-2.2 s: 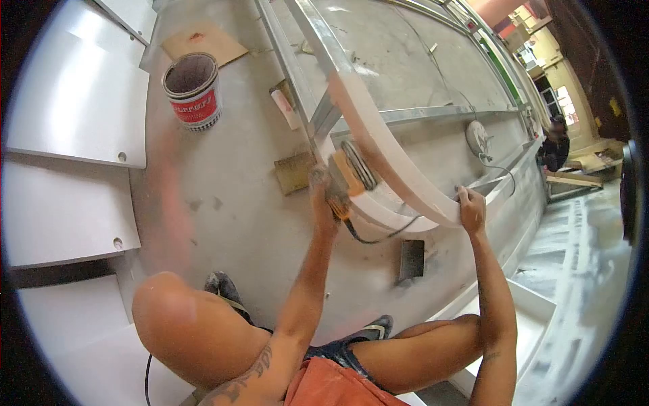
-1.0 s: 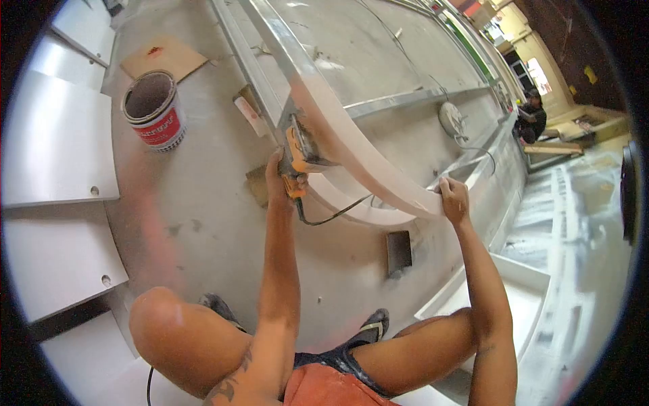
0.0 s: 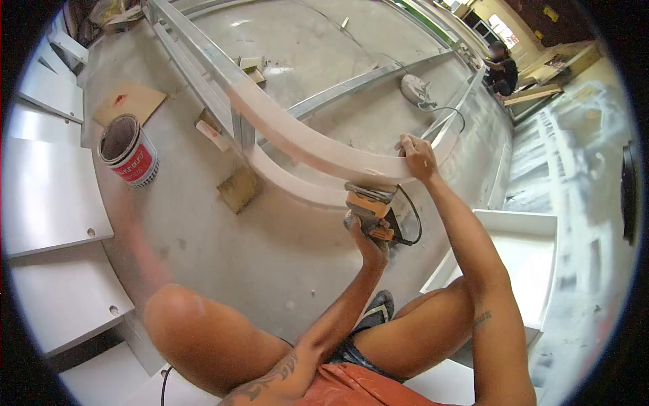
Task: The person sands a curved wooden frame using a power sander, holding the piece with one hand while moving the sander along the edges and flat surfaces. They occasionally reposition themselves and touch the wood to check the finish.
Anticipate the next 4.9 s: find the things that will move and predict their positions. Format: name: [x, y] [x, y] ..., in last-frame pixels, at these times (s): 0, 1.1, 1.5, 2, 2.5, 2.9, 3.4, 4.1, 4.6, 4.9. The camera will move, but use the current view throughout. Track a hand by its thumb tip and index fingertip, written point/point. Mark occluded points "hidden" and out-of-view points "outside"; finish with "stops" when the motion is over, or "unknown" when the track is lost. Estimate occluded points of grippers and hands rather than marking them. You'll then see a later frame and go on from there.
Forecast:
orange and gray power sander: [369, 209] [321, 193] [271, 160] [295, 181] [292, 178] [247, 145] [330, 195] [255, 151] [308, 183] [311, 182]
left hand: [351, 215]/[364, 207] [333, 206]/[292, 206] [273, 171]/[236, 166] [306, 196]/[268, 189] [300, 199]/[270, 186] [249, 163]/[225, 146] [344, 215]/[315, 207] [259, 168]/[230, 153] [322, 204]/[292, 191] [324, 204]/[293, 192]

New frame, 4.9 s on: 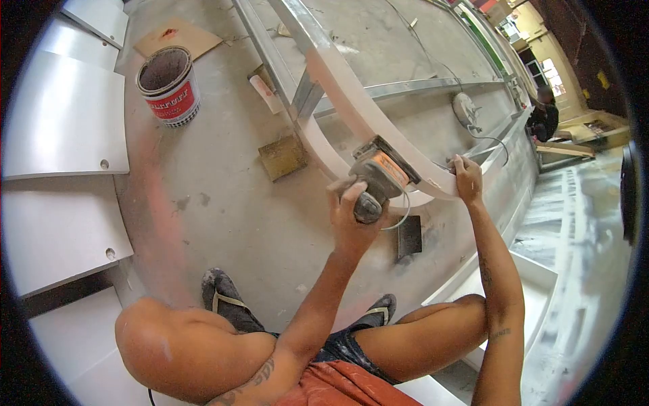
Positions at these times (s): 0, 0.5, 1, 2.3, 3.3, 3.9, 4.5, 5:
orange and gray power sander: [380, 176] [334, 128] [365, 170] [385, 183] [357, 156] [398, 194] [343, 132] [397, 192]
left hand: [383, 200]/[363, 181] [331, 147]/[307, 124] [366, 193]/[351, 170] [390, 207]/[371, 189] [359, 180]/[333, 158] [404, 215]/[388, 202] [344, 156]/[317, 128] [403, 215]/[383, 199]

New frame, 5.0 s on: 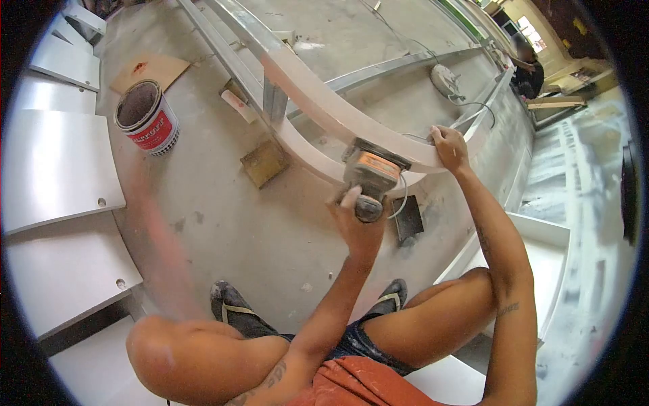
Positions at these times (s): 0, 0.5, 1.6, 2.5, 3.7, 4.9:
orange and gray power sander: [372, 175] [366, 170] [355, 160] [299, 127] [367, 170] [376, 177]
left hand: [385, 197]/[358, 185] [375, 192]/[350, 179] [363, 183]/[337, 166] [304, 147]/[273, 128] [375, 192]/[358, 181] [385, 197]/[374, 190]

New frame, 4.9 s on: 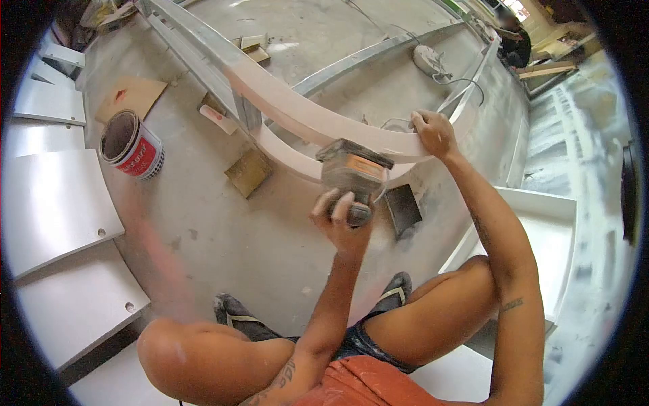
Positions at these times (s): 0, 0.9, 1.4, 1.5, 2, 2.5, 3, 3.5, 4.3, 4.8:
orange and gray power sander: [353, 177] [314, 168] [368, 179] [360, 175] [315, 155] [374, 179] [330, 168] [325, 168] [361, 178] [280, 144]
left hand: [367, 196]/[350, 191] [322, 186]/[295, 180] [383, 199]/[370, 194] [376, 196]/[358, 190] [326, 174]/[296, 165] [395, 200]/[376, 195] [346, 185]/[312, 179] [340, 182]/[305, 180] [374, 196]/[353, 192] [287, 161]/[250, 150]

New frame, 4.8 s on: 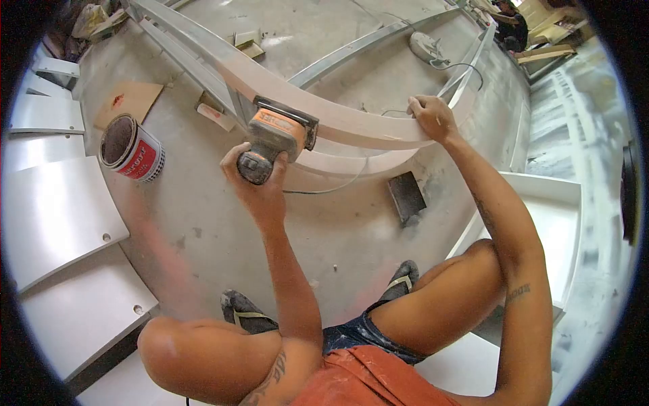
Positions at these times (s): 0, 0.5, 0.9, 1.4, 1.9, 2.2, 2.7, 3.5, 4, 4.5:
orange and gray power sander: [277, 136] [332, 160] [362, 171] [334, 163] [303, 157] [339, 170] [352, 172] [310, 154] [365, 171] [328, 164]
left hand: [284, 153]/[247, 144] [350, 173]/[312, 171] [392, 189]/[342, 184] [348, 179]/[302, 174] [301, 168]/[272, 165] [343, 182]/[314, 182] [365, 186]/[332, 185] [320, 171]/[275, 166] [390, 191]/[345, 183] [346, 182]/[296, 174]
right hand: [412, 96]/[412, 108] [412, 96]/[412, 106] [425, 102]/[421, 111] [419, 110]/[419, 115] stops

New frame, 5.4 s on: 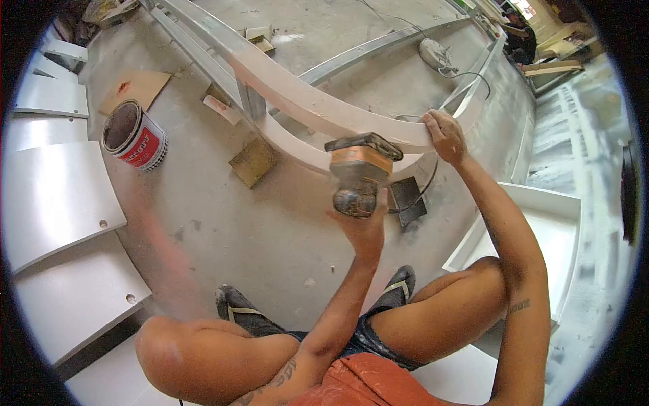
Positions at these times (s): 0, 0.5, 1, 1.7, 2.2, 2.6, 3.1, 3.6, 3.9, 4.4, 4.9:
orange and gray power sander: [361, 172] [395, 177] [325, 161] [341, 164] [393, 172] [331, 159] [288, 136] [366, 169] [392, 172] [332, 158] [283, 131]
left hand: [377, 194]/[332, 192] [422, 204]/[382, 192] [335, 179]/[291, 172] [359, 185]/[308, 175] [423, 202]/[379, 188] [347, 178]/[294, 168] [289, 149]/[246, 142] [389, 193]/[341, 182] [419, 201]/[379, 187] [347, 179]/[293, 168] [281, 146]/[240, 137]
right hand: [426, 117]/[426, 115] [439, 107]/[434, 117] [437, 107]/[432, 116] stops

